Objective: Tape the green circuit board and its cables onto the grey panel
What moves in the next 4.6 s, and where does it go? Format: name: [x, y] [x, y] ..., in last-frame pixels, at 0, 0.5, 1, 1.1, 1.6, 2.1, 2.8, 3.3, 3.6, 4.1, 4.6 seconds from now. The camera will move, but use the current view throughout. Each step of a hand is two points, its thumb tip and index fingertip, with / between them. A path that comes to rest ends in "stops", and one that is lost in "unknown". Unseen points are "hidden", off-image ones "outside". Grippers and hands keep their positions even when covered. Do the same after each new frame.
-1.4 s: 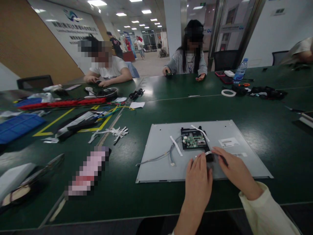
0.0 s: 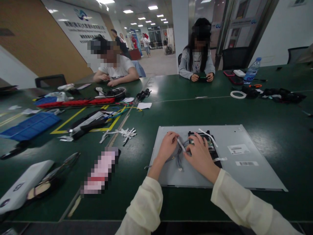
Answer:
white tape strip: [181, 145] [181, 145] [182, 145] [182, 145] [185, 154] [184, 153] [184, 153] [185, 151] [185, 152] [186, 155] [187, 155]
left hand: [175, 139]/[181, 138] [177, 137]/[180, 136] [175, 135]/[177, 135] [175, 136]/[177, 135] [176, 141]/[180, 140] [172, 146]/[179, 143] [175, 147]/[179, 146] [177, 148]/[181, 148] [177, 148]/[180, 148] [175, 148]/[181, 147] [178, 147]/[181, 148]
right hand: [186, 152]/[188, 153] [186, 150]/[187, 154] [187, 148]/[186, 150] [187, 146]/[187, 149] [192, 147]/[188, 146] [194, 154]/[191, 151] [194, 155]/[189, 152] [194, 154]/[189, 152] [195, 153]/[189, 151] [197, 159]/[196, 158] [197, 158]/[196, 159]

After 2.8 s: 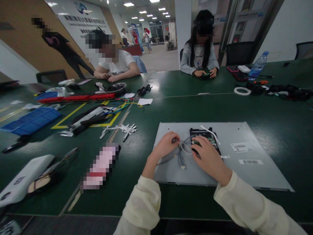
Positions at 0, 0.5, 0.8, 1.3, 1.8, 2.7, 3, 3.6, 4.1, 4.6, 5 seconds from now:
white tape strip: [185, 150] [186, 147] [186, 149] [187, 152] [188, 152] [188, 143] [187, 141] [190, 148] [196, 147] [192, 146] [187, 146]
left hand: [175, 143]/[180, 143] [177, 144]/[182, 144] [177, 144]/[181, 144] [176, 145]/[181, 144] [179, 144]/[182, 145] [180, 142]/[180, 145] [179, 141]/[177, 144] [184, 136]/[187, 132] [190, 149]/[190, 151] [186, 144]/[187, 147] [182, 139]/[181, 135]
right hand: [195, 152]/[190, 149] [195, 151]/[190, 149] [196, 150]/[190, 148] [199, 156]/[198, 155] [199, 155]/[198, 156] [195, 154]/[193, 142] [204, 141]/[196, 144] [199, 151]/[196, 152] [201, 149]/[198, 143] [203, 149]/[198, 147] [197, 155]/[191, 151]

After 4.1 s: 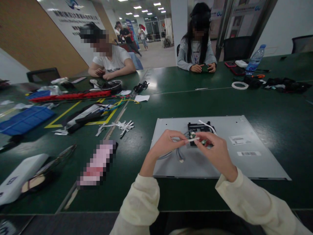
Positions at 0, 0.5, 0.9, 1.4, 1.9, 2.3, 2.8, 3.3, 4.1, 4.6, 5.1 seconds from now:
white tape strip: [193, 140] [189, 140] [184, 140] [183, 138] [182, 140] [181, 140] [181, 141] [181, 143] [180, 143] [180, 142] [180, 137]
left hand: [187, 142]/[188, 144] [183, 138]/[184, 141] [180, 133]/[178, 130] [177, 133]/[175, 127] [177, 133]/[175, 125] [179, 133]/[181, 128] [181, 133]/[182, 132] [179, 137]/[181, 137] [176, 132]/[178, 120] [180, 136]/[182, 137] [172, 129]/[173, 130]
right hand: [198, 142]/[195, 136] [200, 142]/[195, 140] [195, 148]/[188, 145] [193, 148]/[189, 147] [192, 149]/[186, 149] [186, 154]/[181, 153] [186, 154]/[181, 154] [186, 155]/[181, 155] [186, 162]/[183, 162] [184, 160]/[181, 155] [182, 178]/[171, 163]

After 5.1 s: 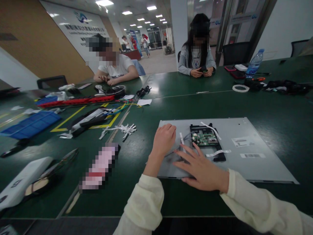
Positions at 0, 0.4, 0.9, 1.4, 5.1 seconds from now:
grey metal panel: [214, 148] [236, 139] [270, 133] [277, 128] [275, 121]
green circuit board in black bracket with cables: [204, 138] [222, 124] [259, 120] [273, 120] hidden
white tape strip: [219, 152] [227, 136] hidden hidden hidden
white tape strip: [182, 139] [201, 118] hidden hidden hidden
left hand: [174, 131]/[176, 132] [172, 131]/[174, 132] [174, 133]/[176, 134] [177, 135]/[178, 136] [179, 137]/[180, 139]
right hand: [185, 180]/[174, 165] [191, 137]/[188, 130] [221, 117]/[221, 113] [235, 121]/[236, 112] unknown

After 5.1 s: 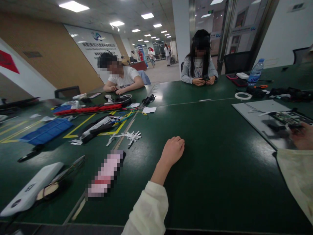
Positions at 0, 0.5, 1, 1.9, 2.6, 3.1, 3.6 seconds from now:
green circuit board in black bracket with cables: hidden [299, 115] [257, 113] [210, 142] [208, 145] stops
white tape strip: hidden [270, 103] [232, 109] [186, 145] [184, 146] stops
left hand: [184, 144]/[185, 146] [183, 144]/[184, 146] [182, 143]/[184, 143] [185, 141]/[184, 135] stops

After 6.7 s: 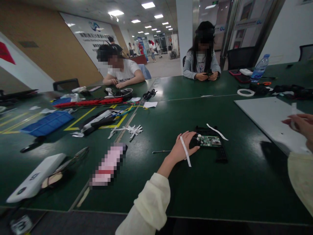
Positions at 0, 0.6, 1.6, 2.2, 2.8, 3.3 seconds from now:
grey metal panel: [283, 128] [283, 128] hidden [285, 130] [272, 134] [255, 136]
green circuit board in black bracket with cables: [210, 140] [210, 140] [209, 140] [210, 140] [208, 137] [204, 131]
white tape strip: hidden [184, 137] [194, 141] [196, 138] [193, 136] [188, 133]
white tape strip: [186, 151] [186, 153] [190, 151] [190, 149] [186, 147] [182, 144]
left hand: [198, 148]/[197, 134] [197, 150]/[199, 136] [202, 150]/[202, 134] [205, 149]/[204, 136] [203, 147]/[201, 135] [199, 142]/[197, 130]

